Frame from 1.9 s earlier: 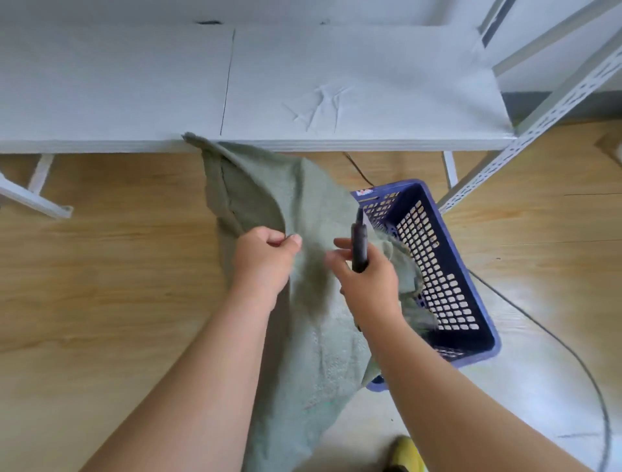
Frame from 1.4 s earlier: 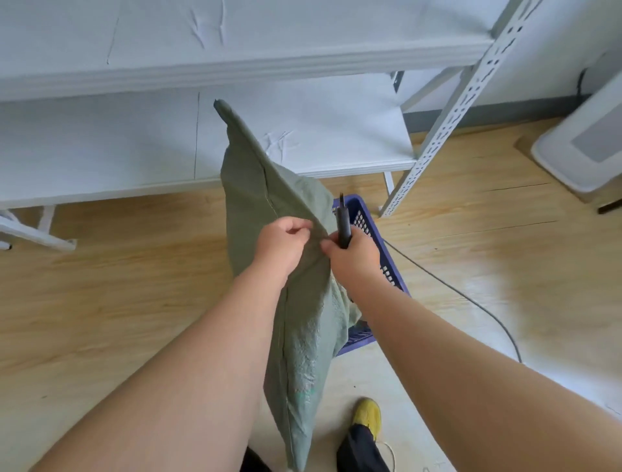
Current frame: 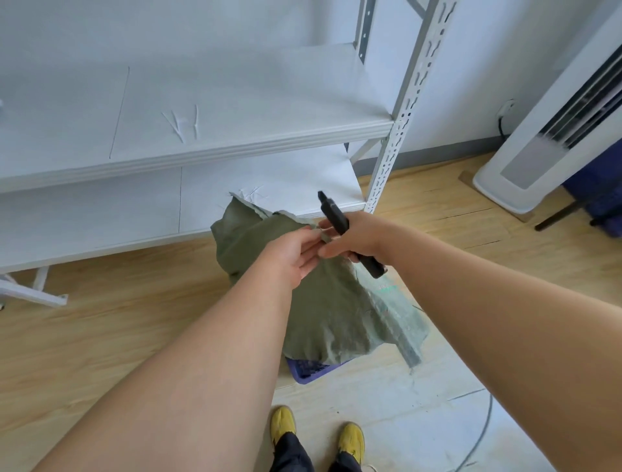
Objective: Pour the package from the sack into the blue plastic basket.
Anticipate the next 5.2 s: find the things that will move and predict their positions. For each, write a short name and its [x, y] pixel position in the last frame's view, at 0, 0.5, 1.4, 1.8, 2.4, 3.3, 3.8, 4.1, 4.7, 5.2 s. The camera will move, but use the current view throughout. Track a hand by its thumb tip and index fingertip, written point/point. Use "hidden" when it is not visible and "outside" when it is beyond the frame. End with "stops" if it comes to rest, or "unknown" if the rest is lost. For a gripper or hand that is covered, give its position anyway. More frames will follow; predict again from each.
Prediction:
green woven sack: [326, 297] [336, 295] [342, 266] [323, 276] [328, 275] [337, 252] [335, 276] [341, 259] [335, 238] [323, 254]
black utility knife: [350, 236] [389, 240] [443, 166] [410, 214] [407, 202] [461, 159] [397, 224] [425, 189] [435, 136] [392, 175]
left hand: [323, 236]/[321, 228] [303, 244]/[316, 242] [366, 152]/[365, 147] [327, 198]/[339, 166] [367, 221]/[370, 188] [323, 146]/[315, 160] [350, 186]/[339, 182] [344, 154]/[340, 160] [325, 172]/[318, 186] [341, 191]/[325, 192]
right hand: [321, 257]/[324, 238] [370, 258]/[364, 249] [425, 173]/[431, 164] [371, 208]/[382, 202] [365, 201]/[379, 177] [428, 175]/[434, 173] [350, 222]/[372, 220] [403, 201]/[405, 197] [400, 161]/[404, 156] [370, 160]/[375, 157]

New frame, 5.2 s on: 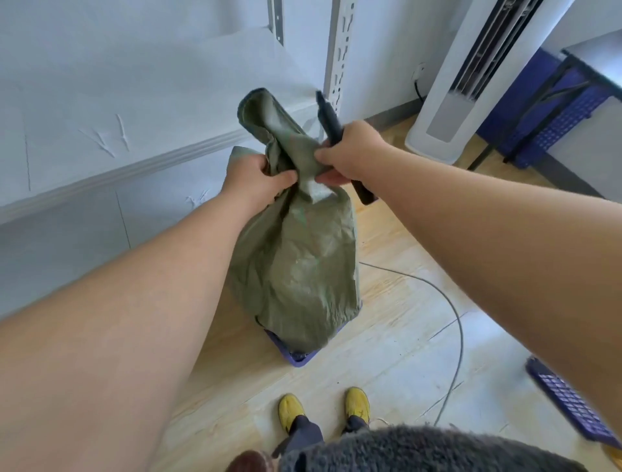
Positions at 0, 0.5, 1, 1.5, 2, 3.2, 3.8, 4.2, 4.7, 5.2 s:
green woven sack: [296, 234] [296, 240] [302, 239] [309, 238] [304, 224] [301, 238] [303, 211] [305, 218] [305, 225] [302, 217]
black utility knife: [342, 146] [331, 166] [362, 164] [375, 177] [361, 172] [341, 198] [356, 173] [349, 167] [342, 185] [344, 194]
left hand: [299, 170]/[283, 175] [304, 174]/[301, 173] [261, 155]/[288, 142] [259, 169]/[271, 168] [259, 133]/[276, 117] [300, 179]/[288, 180] [288, 176]/[276, 168] [329, 204]/[295, 172] [328, 203]/[297, 177] [298, 176]/[298, 173]
right hand: [319, 135]/[323, 132] [297, 177]/[313, 166] [330, 172]/[334, 151] [355, 183]/[359, 171] [334, 167]/[340, 150] [300, 211]/[321, 193] [330, 174]/[334, 168] [324, 171]/[329, 167] [313, 178]/[319, 175] [313, 191]/[318, 174]

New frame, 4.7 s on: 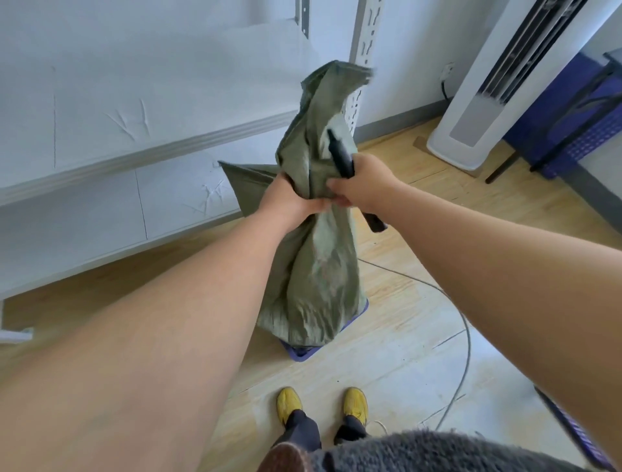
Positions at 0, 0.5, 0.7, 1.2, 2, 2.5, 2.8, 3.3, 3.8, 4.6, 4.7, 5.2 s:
green woven sack: [313, 219] [311, 211] [319, 211] [327, 197] [319, 189] [315, 185] [331, 177] [318, 179] [308, 182] [285, 193] [287, 184] [307, 196]
black utility knife: [354, 181] [355, 191] [359, 213] [361, 201] [365, 200] [353, 197] [365, 199] [350, 175] [337, 172] [342, 213] [348, 206] [344, 169]
left hand: [338, 199]/[310, 171] [309, 170]/[310, 167] [337, 155]/[335, 146] [325, 223]/[314, 211] [295, 166]/[302, 156] [305, 159]/[314, 155] [327, 204]/[310, 163] [299, 147]/[299, 133] [271, 162]/[274, 159] [266, 165]/[257, 190] [260, 172]/[256, 195] [339, 205]/[295, 193]
right hand: [324, 172]/[332, 170] [323, 185]/[331, 168] [330, 186]/[342, 187] [336, 170]/[352, 171] [342, 165]/[354, 162] [317, 170]/[333, 160] [332, 162]/[346, 151] [308, 134]/[322, 121] [302, 168]/[316, 157] [321, 200]/[330, 192] [323, 195]/[347, 176] [317, 170]/[320, 169]

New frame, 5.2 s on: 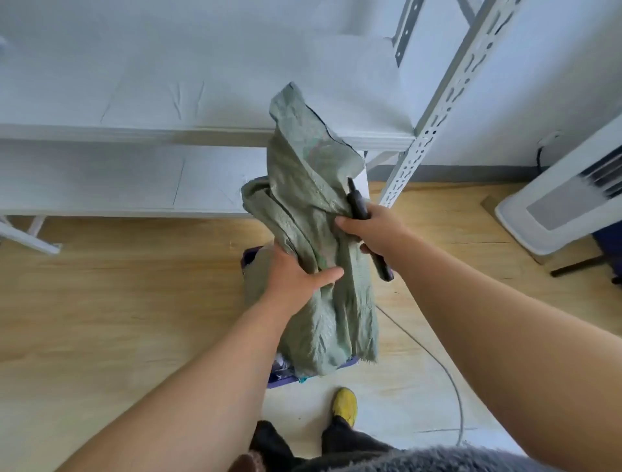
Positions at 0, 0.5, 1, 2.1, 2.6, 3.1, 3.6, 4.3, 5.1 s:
green woven sack: [316, 243] [267, 244] [259, 239] [255, 274] [243, 228] [239, 198] [221, 198] [134, 256] [251, 263]
black utility knife: [368, 230] [370, 244] [353, 243] [304, 251] [302, 221] [314, 189] [323, 192] [349, 263] [354, 279]
left hand: [345, 269]/[306, 233] [234, 248]/[217, 252] [225, 234]/[212, 233] [236, 257]/[211, 257] [227, 218]/[195, 217] [208, 172]/[159, 162] [172, 158]/[101, 133] [71, 251]/outside [214, 234]/[125, 240]
right hand: [337, 219]/[342, 218] [344, 239]/[343, 231] [330, 239]/[325, 224] [278, 272]/[277, 255] [279, 231]/[276, 219] [289, 198]/[276, 174] [292, 199]/[276, 171] [314, 271]/[310, 250] [324, 307]/[317, 270]

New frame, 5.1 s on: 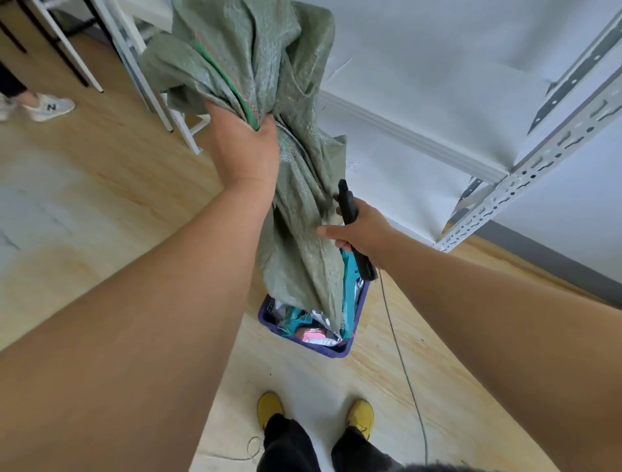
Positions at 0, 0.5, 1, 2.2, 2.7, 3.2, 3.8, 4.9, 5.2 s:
green woven sack: [282, 151] [268, 195] [263, 200] [343, 185] outside outside [621, 298] [472, 343] [440, 345]
black utility knife: [356, 231] [330, 205] [346, 211] [402, 242] outside outside outside [473, 322] [428, 309]
left hand: [267, 109]/[220, 83] [323, 230]/[272, 199] [234, 196]/[193, 175] [317, 176]/[285, 137] [575, 191]/[544, 129] outside [614, 304]/[592, 266] [459, 318]/[458, 304] [399, 328]/[396, 315]
right hand: [318, 231]/[334, 209] [301, 195]/[308, 192] [319, 204]/[314, 195] [376, 218]/[379, 217] outside outside outside [463, 314]/[465, 310] [422, 315]/[420, 313]

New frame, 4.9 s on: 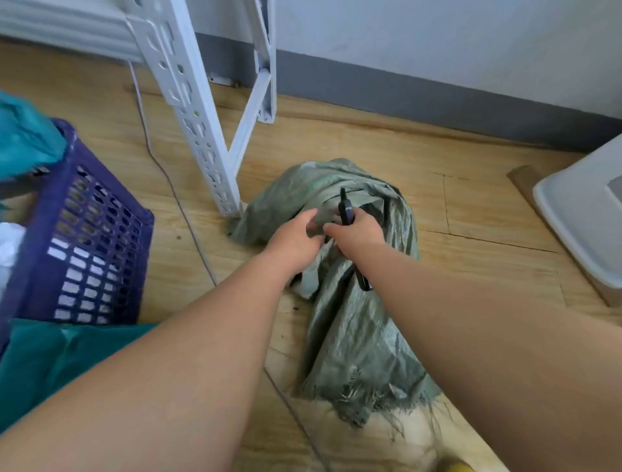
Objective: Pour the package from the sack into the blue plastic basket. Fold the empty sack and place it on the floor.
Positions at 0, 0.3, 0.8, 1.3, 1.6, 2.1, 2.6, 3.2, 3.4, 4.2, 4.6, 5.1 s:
green woven sack: [350, 287] [272, 330] [272, 330] [272, 330] [272, 330] [272, 330] [272, 330] [272, 330] [272, 330] [382, 284] [515, 160] [445, 165]
black utility knife: [352, 234] [249, 246] [202, 262] [91, 216] outside outside outside [1, 198] [172, 197] [432, 253] [578, 88] [516, 143]
teal mailer package: [53, 360] [53, 360] [125, 380] outside outside hidden hidden outside outside hidden hidden hidden
left hand: [323, 238]/[316, 209] [206, 318]/[202, 289] [125, 334]/[130, 318] outside outside unknown
right hand: [326, 225]/[329, 216] [239, 265]/[240, 262] [198, 279]/[203, 276] [5, 198]/[23, 177] outside outside outside outside [128, 197]/[120, 179] [418, 251]/[418, 254] [575, 89]/[565, 81] [518, 165]/[514, 149]

